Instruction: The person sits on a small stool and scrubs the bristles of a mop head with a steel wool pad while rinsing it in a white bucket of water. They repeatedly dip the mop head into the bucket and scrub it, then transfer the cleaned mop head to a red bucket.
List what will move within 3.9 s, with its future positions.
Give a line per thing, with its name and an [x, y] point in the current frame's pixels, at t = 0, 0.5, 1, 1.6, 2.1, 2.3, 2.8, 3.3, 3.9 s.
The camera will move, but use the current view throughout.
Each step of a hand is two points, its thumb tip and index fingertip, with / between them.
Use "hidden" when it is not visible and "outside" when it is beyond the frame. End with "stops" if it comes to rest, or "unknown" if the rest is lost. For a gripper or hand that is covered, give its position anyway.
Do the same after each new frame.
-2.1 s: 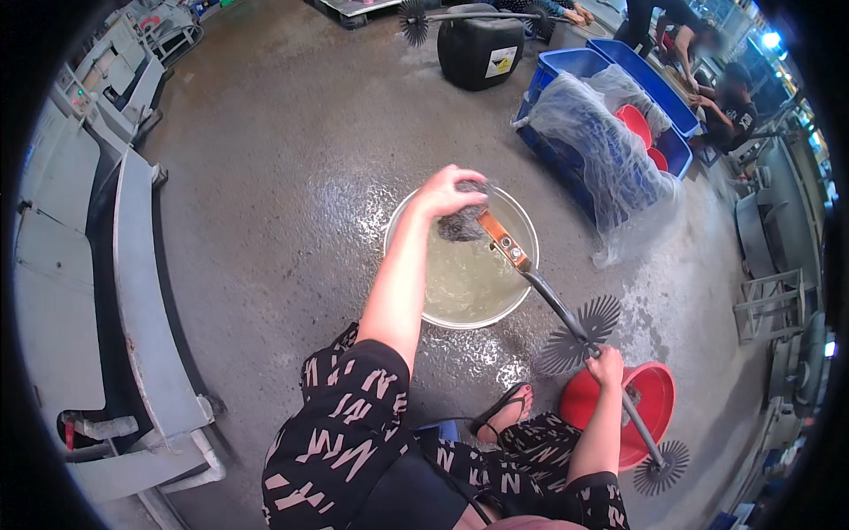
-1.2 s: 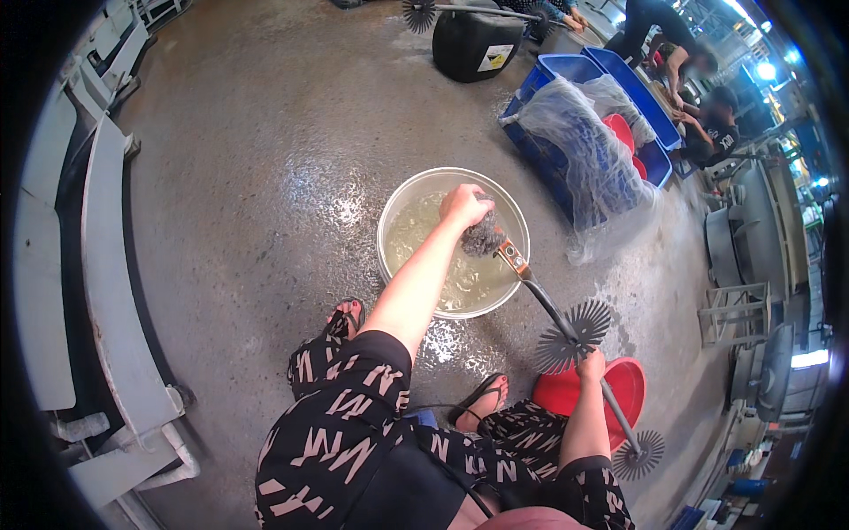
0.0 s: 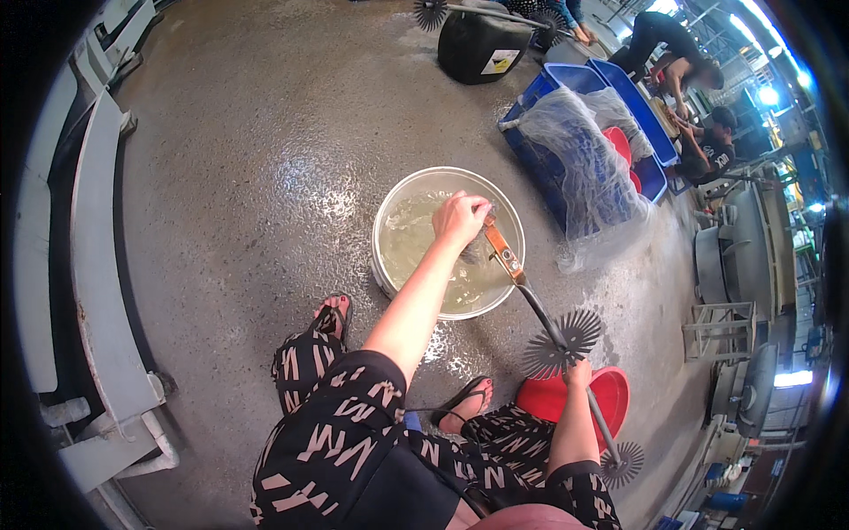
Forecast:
metal rod with spiked discs and copper hook: [564, 346] [564, 346] [559, 342] [557, 345] [556, 343] [557, 345] [567, 350] [551, 341] [540, 339]
steel wool pad: [471, 246] [474, 248] [478, 250] [478, 242] [473, 252] [475, 245] [476, 246] [481, 232] [449, 250]
left hand: [485, 205]/[483, 205] [446, 266]/[442, 256] [493, 242]/[478, 229] [488, 225]/[471, 214] [483, 223]/[473, 202] [483, 227]/[473, 203] [486, 228]/[480, 208] [493, 234]/[484, 212] [487, 224]/[486, 211]
right hand: [562, 363]/[570, 356] [563, 364]/[574, 360] [566, 361]/[569, 359] [566, 365]/[568, 359] [566, 363]/[567, 354] [566, 363]/[566, 354] [585, 389]/[600, 372] [502, 236]/[502, 225] [508, 217]/[506, 216]

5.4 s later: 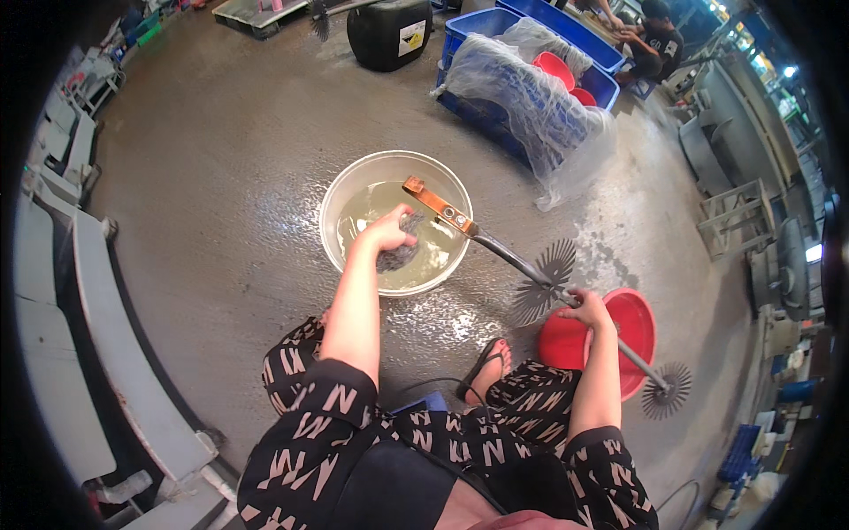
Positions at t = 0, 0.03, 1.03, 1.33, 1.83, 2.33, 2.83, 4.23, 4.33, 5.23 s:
metal rod with spiked discs and copper hook: [550, 285] [547, 283] [534, 277] stops
steel wool pad: [397, 249] [398, 245] [420, 212] [427, 216] [446, 210] [432, 213] [431, 212] [431, 231] [425, 218] [435, 215]
left hand: [414, 240]/[412, 217] [415, 233]/[410, 211] [447, 207]/[445, 201] [442, 207]/[439, 200] [447, 205]/[445, 197] [439, 210]/[439, 203] [436, 211]/[436, 202] [443, 218]/[439, 207] [437, 209]/[433, 201] [446, 197]/[443, 187]
right hand: [561, 314]/[572, 289] [555, 313]/[565, 288] [543, 289]/[546, 286] stops

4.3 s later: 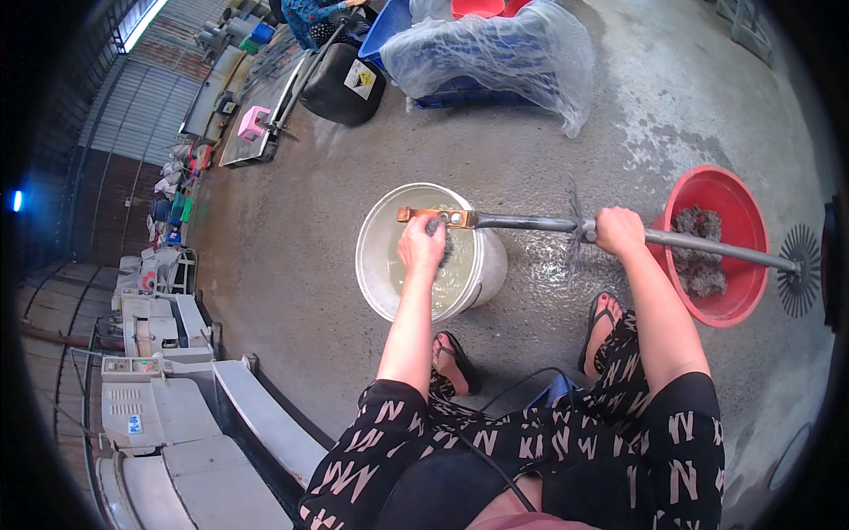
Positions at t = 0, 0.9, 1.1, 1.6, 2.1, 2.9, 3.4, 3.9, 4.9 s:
steel wool pad: [440, 238] [445, 232] [447, 234] [444, 231] [431, 239] [429, 278] [448, 269] [474, 213] [421, 224]
left hand: [444, 225]/[438, 219] [442, 211]/[436, 203] [447, 222]/[441, 213] [445, 222]/[439, 214] [436, 226]/[431, 220] [428, 258]/[419, 253] [455, 260]/[449, 241] [482, 211]/[472, 193] [428, 209]/[417, 201]

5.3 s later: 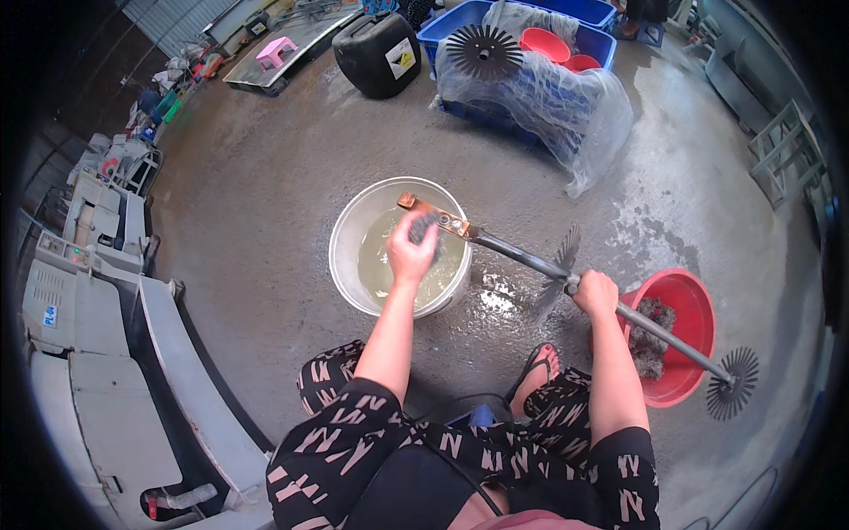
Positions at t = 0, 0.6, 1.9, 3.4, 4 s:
steel wool pad: [424, 232] hidden [465, 217] [444, 243] [447, 242]
left hand: [434, 225]/[423, 214] [439, 213]/[435, 202] [468, 221]/[466, 209] [452, 229]/[442, 224] [457, 233]/[451, 225]

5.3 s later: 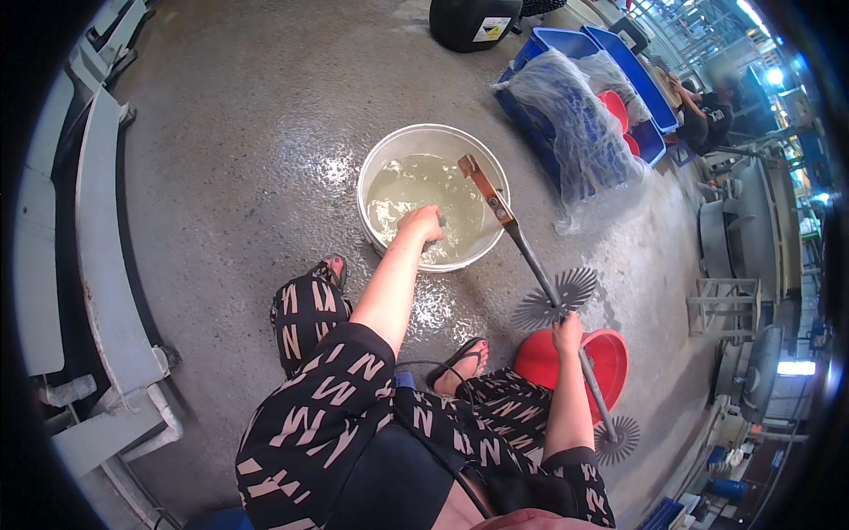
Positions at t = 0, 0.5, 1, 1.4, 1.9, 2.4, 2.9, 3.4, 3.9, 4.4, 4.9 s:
steel wool pad: [438, 223] [444, 235] [481, 193] [501, 211] [480, 198] [430, 210] [510, 217] [511, 211] [499, 196] [497, 198] hidden
left hand: [440, 238]/[435, 214] [445, 247]/[450, 229] [491, 190]/[483, 183] [510, 216]/[502, 204] [484, 203]/[480, 191] [449, 232]/[454, 217] [518, 219]/[509, 201] [517, 208]/[511, 201] [510, 194]/[504, 185] [509, 198]/[502, 190] [428, 220]/[425, 202]

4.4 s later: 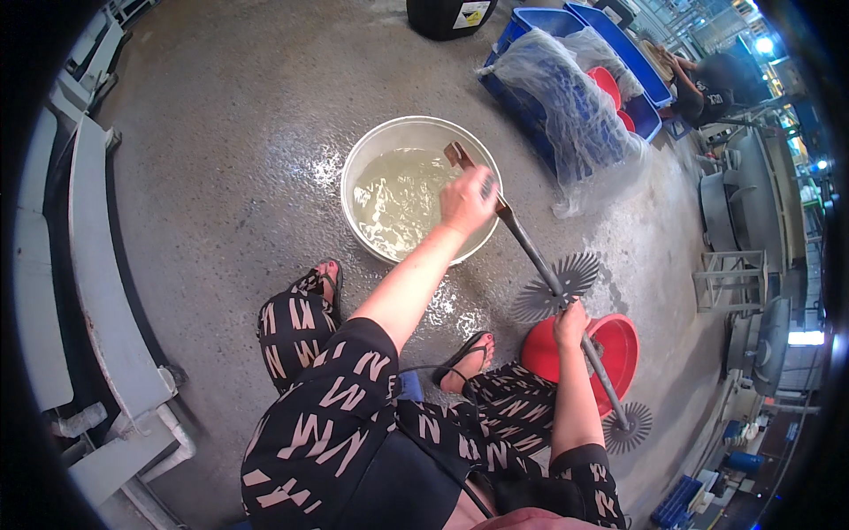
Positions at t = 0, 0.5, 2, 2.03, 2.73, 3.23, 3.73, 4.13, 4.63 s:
metal rod with spiked discs and copper hook: [557, 289] [557, 287] [558, 290] [558, 290] [558, 290] [553, 289] [547, 288] [544, 282] [540, 282]
steel wool pad: [486, 188] hidden [475, 183] [480, 190] [427, 227] [431, 220] [435, 213] [475, 165] [478, 162]
left hand: [498, 187]/[490, 179] [418, 216]/[413, 197] [493, 191]/[483, 178] [492, 193]/[484, 179] [442, 229]/[450, 211] [430, 203]/[430, 185] [451, 212]/[456, 189] [474, 182]/[489, 166] [475, 176]/[489, 165]
right hand: [562, 311]/[568, 300] [561, 310]/[568, 297] [562, 311]/[567, 297] [562, 310]/[568, 297] [560, 313]/[567, 301] [562, 310]/[564, 302] [555, 305]/[558, 300] [551, 300]/[553, 299] [549, 299]/[550, 299]

